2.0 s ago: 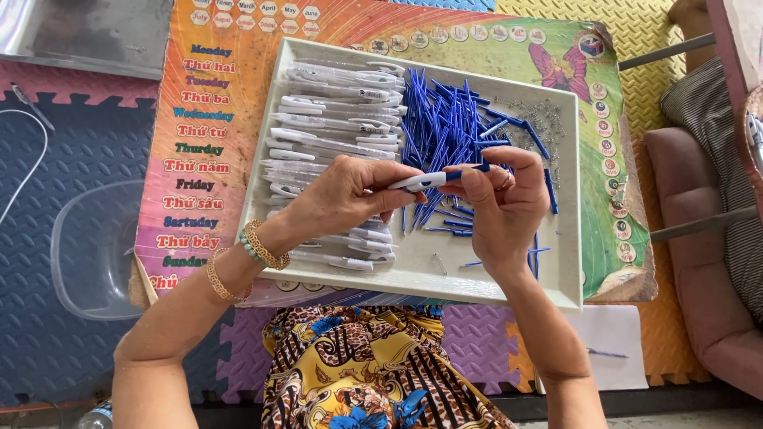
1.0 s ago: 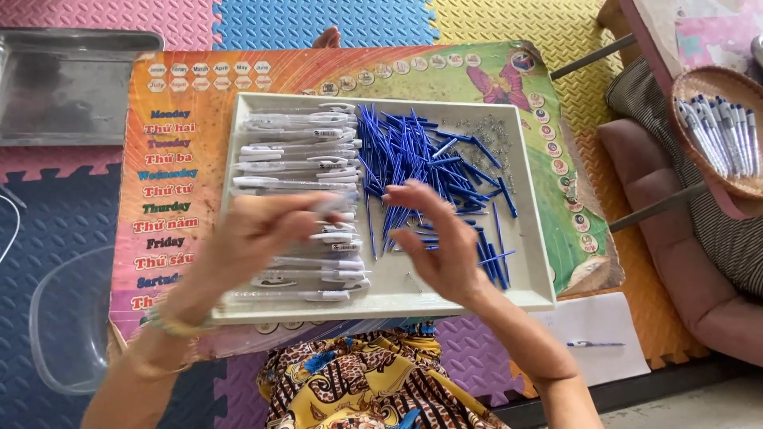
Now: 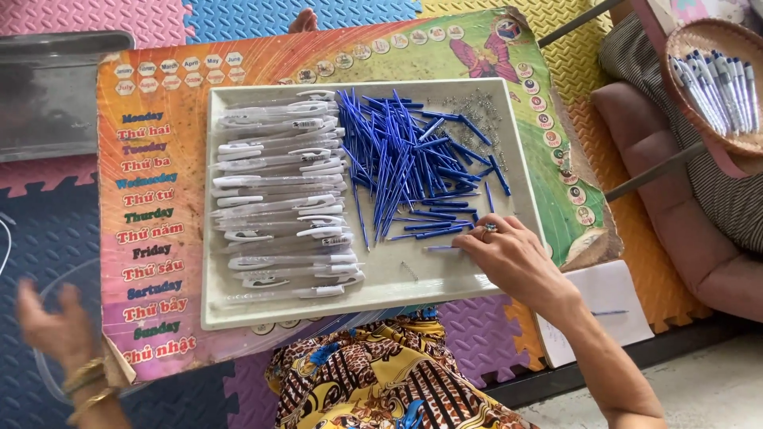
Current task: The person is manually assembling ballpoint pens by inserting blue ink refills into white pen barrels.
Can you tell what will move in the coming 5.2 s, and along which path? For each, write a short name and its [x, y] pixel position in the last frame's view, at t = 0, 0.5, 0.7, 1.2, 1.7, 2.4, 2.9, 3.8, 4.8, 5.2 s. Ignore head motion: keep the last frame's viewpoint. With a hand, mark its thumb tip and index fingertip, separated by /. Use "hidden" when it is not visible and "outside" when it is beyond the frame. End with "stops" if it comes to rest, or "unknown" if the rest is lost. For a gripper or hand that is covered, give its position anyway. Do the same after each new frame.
thin blue ink refill: [454, 248] [501, 239] [536, 219] [487, 214] [463, 217] [460, 208] [453, 226] [456, 200] hidden hidden
white pen barrel: hidden hidden hidden hidden hidden hidden [295, 152] [336, 187] [349, 200] [345, 205]
small metal spring: [407, 268] [402, 253] [401, 247] [396, 232] [407, 229] [396, 218] [383, 209] hidden hidden hidden
left hand: [69, 285]/[24, 276] [388, 256]/[411, 259] [404, 253]/[414, 251] [396, 226]/[405, 220] [398, 233]/[410, 225] [289, 181]/[291, 167] [272, 136]/[272, 123] [325, 192]/[331, 220] [350, 206]/[363, 176] [363, 221]/[366, 179]
right hand: [473, 256]/[455, 240] [501, 219]/[489, 198] [516, 218]/[508, 211] [482, 215]/[479, 209] [445, 221]/[443, 214] [444, 211]/[436, 205] [426, 216]/[417, 209] [419, 192]/[410, 188] [470, 172]/[466, 159] [459, 190]/[453, 163]

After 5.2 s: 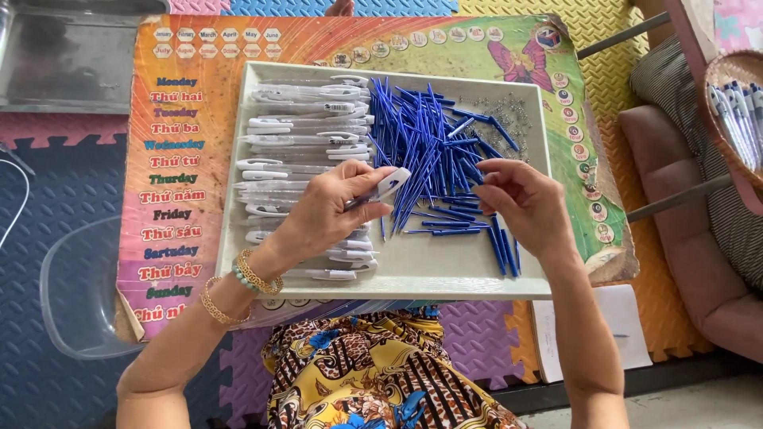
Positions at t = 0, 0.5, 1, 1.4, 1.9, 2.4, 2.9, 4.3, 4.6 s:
blue pen plunger: [479, 179] [471, 165] [453, 172] [452, 173] [447, 173] [444, 170] [457, 163] [442, 168] [439, 170]
left hand: [392, 210]/[399, 170] [386, 196]/[402, 174] [384, 203]/[399, 178] [384, 208]/[396, 185] [385, 207]/[395, 184] [383, 204]/[394, 183] [373, 200]/[384, 179] stops
right hand: [484, 192]/[481, 165] [465, 169]/[467, 161] [455, 167]/[452, 151] [446, 172]/[442, 150] [435, 175]/[435, 163] [430, 175]/[430, 163] [462, 160]/[459, 155] [454, 167]/[446, 150] [443, 168]/[435, 152]

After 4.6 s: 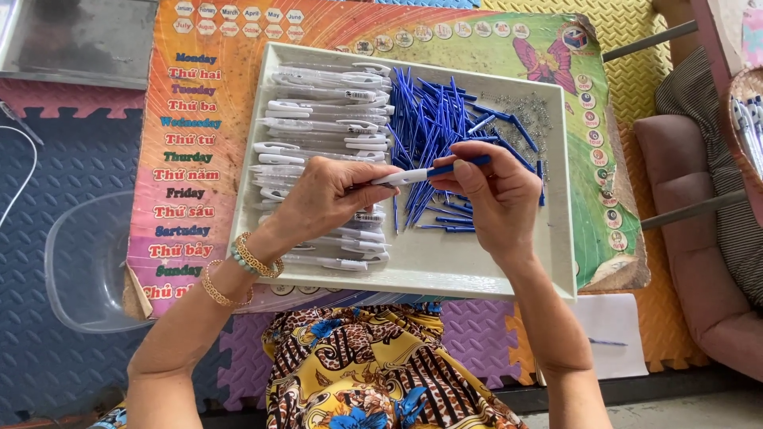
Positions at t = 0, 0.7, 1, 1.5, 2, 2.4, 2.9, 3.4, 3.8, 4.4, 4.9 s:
white pen barrel: [381, 181] [384, 184] [380, 176] [323, 157] [70, 255] hidden hidden hidden hidden hidden hidden
blue pen plunger: [458, 167] [448, 172] [440, 161] [353, 149] hidden hidden hidden hidden hidden hidden hidden
thin blue ink refill: hidden hidden hidden hidden hidden hidden hidden hidden hidden [444, 214] [528, 190]
left hand: [390, 194]/[401, 172] [394, 197]/[409, 177] [387, 187]/[397, 168] [318, 174]/[334, 148] [87, 250]/[67, 234] [82, 206]/[52, 184] [336, 196]/[345, 174] [349, 208]/[358, 189] [363, 199]/[373, 182] [421, 221]/[435, 200] [421, 213]/[430, 197]
right hand: [462, 165]/[455, 149] [435, 176]/[428, 168] [449, 170]/[460, 135] [476, 171]/[487, 127] [530, 173]/[537, 158] [450, 165]/[453, 152] [477, 140]/[486, 110] [541, 122]/[546, 121] [559, 138]/[567, 135] [440, 220]/[433, 213] [623, 172]/[558, 164]

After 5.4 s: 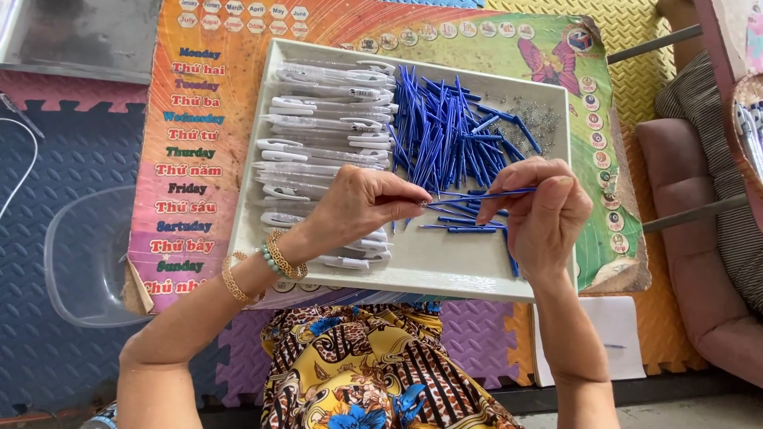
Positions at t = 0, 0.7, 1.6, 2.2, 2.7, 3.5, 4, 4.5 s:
thin blue ink refill: [495, 195] [499, 195] [479, 196] [500, 170] [480, 173] hidden hidden hidden
white pen barrel with barcode: hidden hidden hidden [371, 157] [407, 177] [373, 171] [393, 157] [423, 176]
left hand: [418, 212]/[429, 199] [409, 209]/[421, 196] [333, 136]/[337, 115] [372, 162]/[376, 149] [403, 183]/[415, 168] [374, 169]/[386, 140] [380, 163]/[404, 140] [422, 181]/[445, 155]
right hand: [572, 180]/[512, 186] [573, 184]/[527, 186] [495, 187]/[467, 189] [520, 165]/[486, 163] [454, 172]/[448, 135] [488, 188]/[475, 186] [512, 174]/[507, 155] [535, 149]/[525, 139]

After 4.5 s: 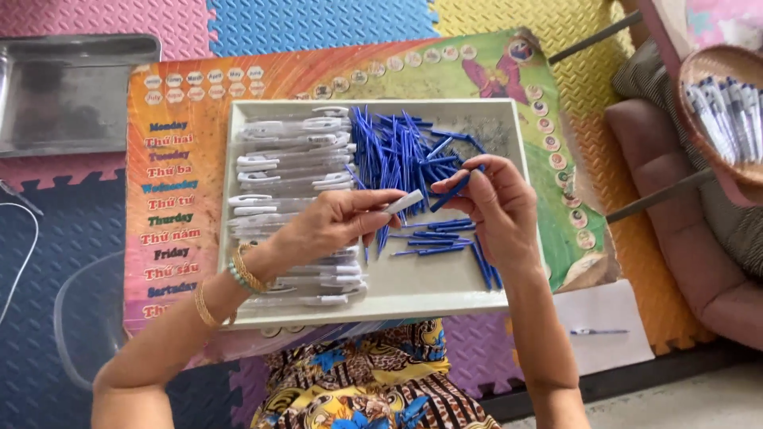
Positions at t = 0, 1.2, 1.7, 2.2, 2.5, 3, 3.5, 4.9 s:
white pen barrel with barcode: [384, 211] [370, 207] stops
blue pen plunger: [457, 188] [445, 186] [437, 187] [434, 190] [433, 184] [408, 188] hidden [428, 189]
left hand: [382, 216]/[402, 189] [379, 218]/[389, 189] [377, 222]/[391, 191] [379, 223]/[392, 193] [379, 220]/[392, 191] [375, 215]/[387, 189] [385, 218]/[400, 193] [380, 223]/[395, 196]
right hand: [480, 174]/[472, 164] [465, 185]/[460, 176] [445, 185]/[441, 178] [434, 190]/[431, 183] [433, 189]/[443, 168] [412, 202]/[403, 170] [427, 193]/[420, 184] [445, 185]/[439, 184]

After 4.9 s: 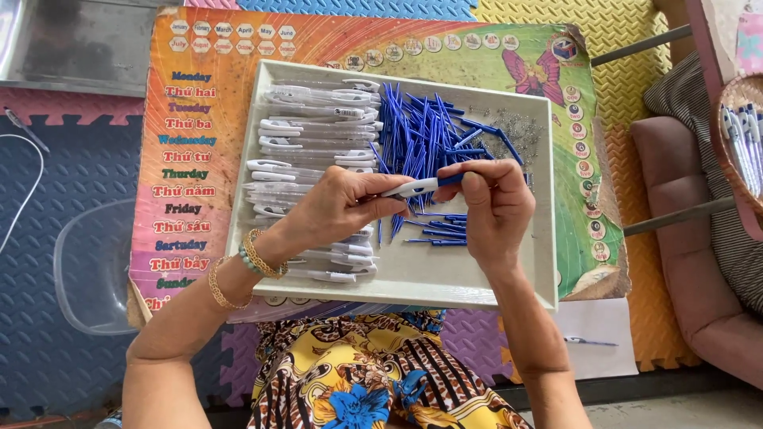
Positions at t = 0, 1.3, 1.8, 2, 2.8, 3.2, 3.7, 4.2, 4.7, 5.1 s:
thin blue ink refill: hidden hidden hidden hidden hidden hidden hidden [488, 264] [566, 225] [602, 205]
right hand: [472, 176]/[465, 176] [479, 174]/[475, 167] [470, 177]/[465, 167] [463, 178]/[462, 165] [520, 174]/[522, 160] [481, 164]/[475, 149] [501, 196]/[493, 181] [521, 267]/[518, 264] [556, 251]/[557, 238] [567, 228]/[572, 216]

